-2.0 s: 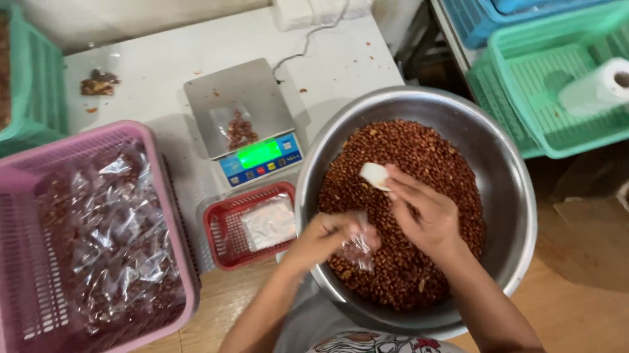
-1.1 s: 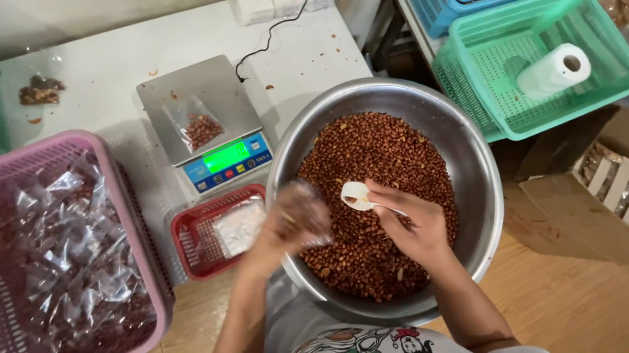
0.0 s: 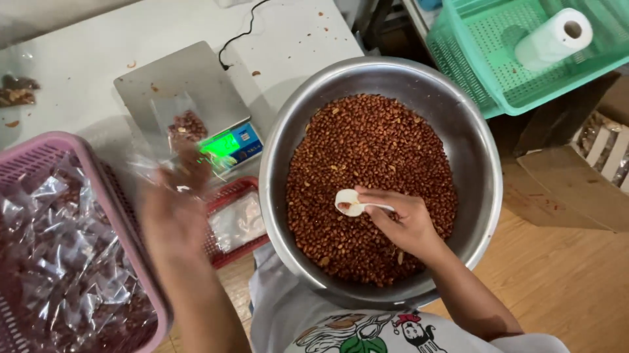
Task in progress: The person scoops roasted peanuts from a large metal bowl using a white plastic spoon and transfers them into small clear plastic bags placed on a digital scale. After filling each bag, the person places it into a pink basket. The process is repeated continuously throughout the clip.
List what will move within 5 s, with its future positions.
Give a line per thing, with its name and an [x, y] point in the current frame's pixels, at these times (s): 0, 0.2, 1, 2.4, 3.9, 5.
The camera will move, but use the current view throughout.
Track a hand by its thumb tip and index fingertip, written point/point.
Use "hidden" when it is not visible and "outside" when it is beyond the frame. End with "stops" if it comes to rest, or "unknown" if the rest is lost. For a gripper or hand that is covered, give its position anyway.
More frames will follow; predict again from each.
white plastic spoon: [358, 203] [354, 202] [422, 182] [338, 221] [441, 172] [345, 214]
small clear bag of peanuts: [183, 124] [183, 124] [133, 105] hidden hidden hidden
small clear bag of peanuts: [185, 169] [307, 225] [181, 125] [181, 125] [61, 121] hidden
small clear bag of peanuts: hidden hidden hidden [223, 212] [171, 118] [171, 118]
left hand: [161, 170]/[157, 161] [313, 238]/[311, 199] [122, 98]/[116, 97] [219, 226]/[203, 222] [65, 110]/[38, 115] [214, 231]/[203, 217]
right hand: [368, 211]/[358, 199] [371, 213]/[361, 196] [433, 176]/[424, 161] [343, 213]/[337, 210] [447, 180]/[446, 170] [352, 211]/[343, 208]

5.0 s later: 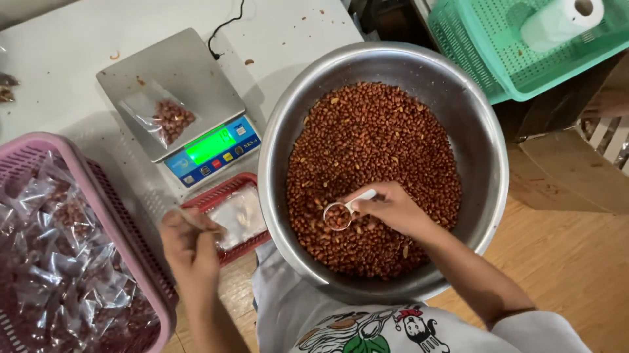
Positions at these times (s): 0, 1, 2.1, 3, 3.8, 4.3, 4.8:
white plastic spoon: [346, 209] [415, 169] [319, 182] [338, 188] [351, 192] [309, 180] [349, 188]
small clear bag of peanuts: [192, 220] [217, 136] [160, 125] [160, 125] [69, 108] [263, 229] [326, 231]
small clear bag of peanuts: hidden hidden hidden [323, 223] [151, 122] stops
left hand: [211, 231]/[199, 218] [219, 137]/[224, 130] [235, 210]/[223, 200] [326, 227]/[329, 224] [88, 98]/[67, 103] [276, 241]/[261, 197] [313, 213]/[332, 211]
right hand: [353, 206]/[344, 203] [421, 189]/[425, 179] [327, 186]/[322, 185] [361, 196]/[350, 183] [366, 203]/[359, 195] [321, 187]/[310, 173] [363, 193]/[355, 181]

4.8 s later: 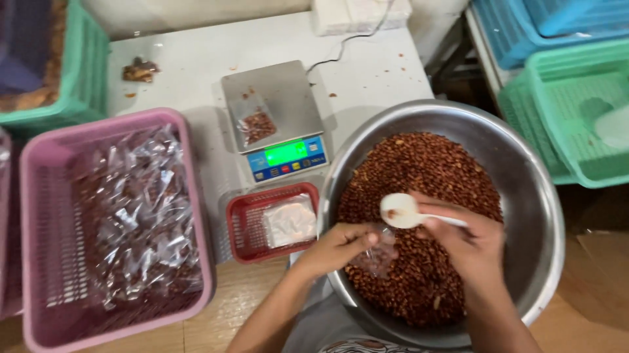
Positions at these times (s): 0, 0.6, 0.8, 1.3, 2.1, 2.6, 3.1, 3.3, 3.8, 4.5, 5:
white plastic spoon: [413, 214] [478, 227] [482, 221] [495, 226] [363, 186] [380, 214] [403, 229] [397, 217] [497, 211] [489, 209] [380, 205]
small clear bag of peanuts: [375, 251] [261, 118] [261, 118] [261, 118] [261, 118] [261, 118] [261, 118] [261, 118] [261, 118] [122, 187] hidden
small clear bag of peanuts: [255, 121] [173, 104] [87, 160] hidden hidden hidden hidden hidden hidden hidden hidden
small clear bag of peanuts: hidden hidden hidden hidden hidden [273, 205] [365, 250] [374, 247] [331, 159] [264, 123] [264, 123]
left hand: [371, 229]/[386, 234] [159, 98]/[137, 90] [108, 151]/[107, 152] [232, 106]/[237, 93] [281, 217]/[279, 202] [268, 216]/[263, 206] [370, 255]/[373, 254] [381, 248]/[385, 235] [321, 152]/[323, 150] [115, 174]/[84, 179] [284, 222]/[271, 206]
right hand: [425, 221]/[420, 209] [489, 228]/[492, 215] [493, 226]/[489, 209] [507, 230]/[507, 213] [378, 203]/[371, 196] [392, 223]/[387, 220] [413, 227]/[405, 223] [415, 234]/[408, 221] [500, 230]/[509, 223] [488, 221]/[481, 207] [388, 211]/[384, 205]

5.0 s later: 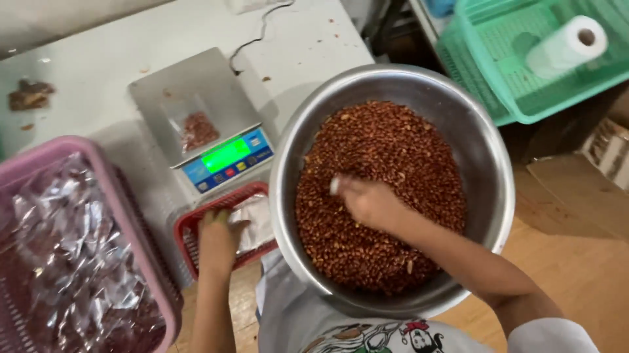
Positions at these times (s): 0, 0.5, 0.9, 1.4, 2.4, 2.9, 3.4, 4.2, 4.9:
white plastic spoon: [336, 186] [347, 213] [361, 197] [433, 168] [346, 203] [414, 177] [321, 186] [391, 186] [355, 204]
small clear bag of peanuts: [196, 126] [196, 126] [196, 126] [196, 126] [325, 229] [194, 124] [183, 127] [183, 127] [235, 190]
small clear bag of peanuts: hidden [215, 217] [330, 235] [319, 182] [180, 122] [180, 122] [171, 165] [301, 184] [180, 116]
left hand: [246, 224]/[229, 211] [230, 234]/[222, 217] [335, 238]/[335, 234] [292, 173]/[318, 183] [335, 247]/[332, 202] [184, 122]/[187, 124] [160, 172]/[118, 157] [280, 190]/[284, 185] [197, 185]/[210, 185]
right hand: [346, 191]/[341, 186] [354, 210]/[348, 205] [377, 201]/[366, 196] [438, 191]/[444, 185] [367, 212]/[353, 199] [419, 190]/[421, 176] [336, 197]/[325, 190] [401, 191]/[397, 180] [368, 211]/[353, 201]

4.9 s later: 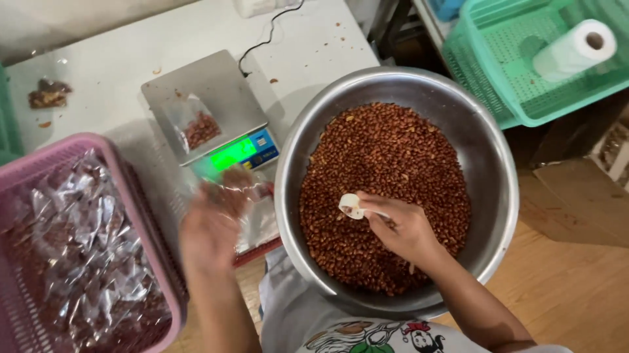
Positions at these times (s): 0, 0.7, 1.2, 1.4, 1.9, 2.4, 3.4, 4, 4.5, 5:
white plastic spoon: [358, 207] [425, 180] [361, 223] [374, 217] [406, 189] [431, 187] [365, 234] [343, 192] [352, 206] [409, 173]
small clear bag of peanuts: [241, 191] [217, 135] [197, 128] [197, 128] [197, 128] [24, 196] hidden hidden hidden hidden
small clear bag of peanuts: [197, 125] [197, 125] [156, 144] [301, 224] [291, 182] [193, 131] stops
small clear bag of peanuts: hidden hidden hidden hidden hidden hidden hidden [250, 215] [324, 243] [336, 208]
left hand: [205, 186]/[217, 187] [228, 145]/[232, 140] [157, 145]/[158, 160] [298, 232]/[295, 197] [276, 177]/[290, 174] [35, 185]/[15, 183] [226, 227]/[227, 219] [260, 233]/[261, 218] [327, 251]/[332, 242] [311, 187]/[328, 171]
right hand: [371, 214]/[356, 203] [430, 194]/[434, 182] [372, 229]/[361, 216] [386, 226]/[376, 212] [410, 202]/[410, 189] [440, 197]/[434, 188] [370, 232]/[362, 229] [357, 197]/[348, 194] [361, 209]/[353, 200] [419, 196]/[417, 189]

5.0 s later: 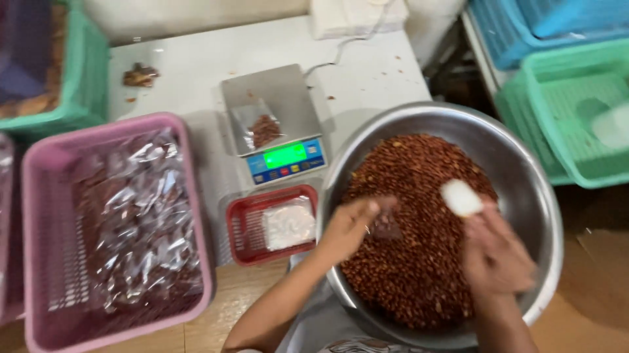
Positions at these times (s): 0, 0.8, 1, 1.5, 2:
white plastic spoon: [464, 202] [416, 214] [376, 244] [377, 224] [390, 241]
small clear bag of peanuts: [383, 222] [263, 126] stops
left hand: [364, 197]/[381, 187] [96, 184]/[63, 186] [123, 173]/[100, 166] [276, 217]/[274, 207] [269, 230]/[261, 215]
right hand: [470, 226]/[470, 219] [429, 237]/[424, 224] [392, 247]/[382, 241] [386, 241]/[377, 226] [401, 239]/[393, 233]

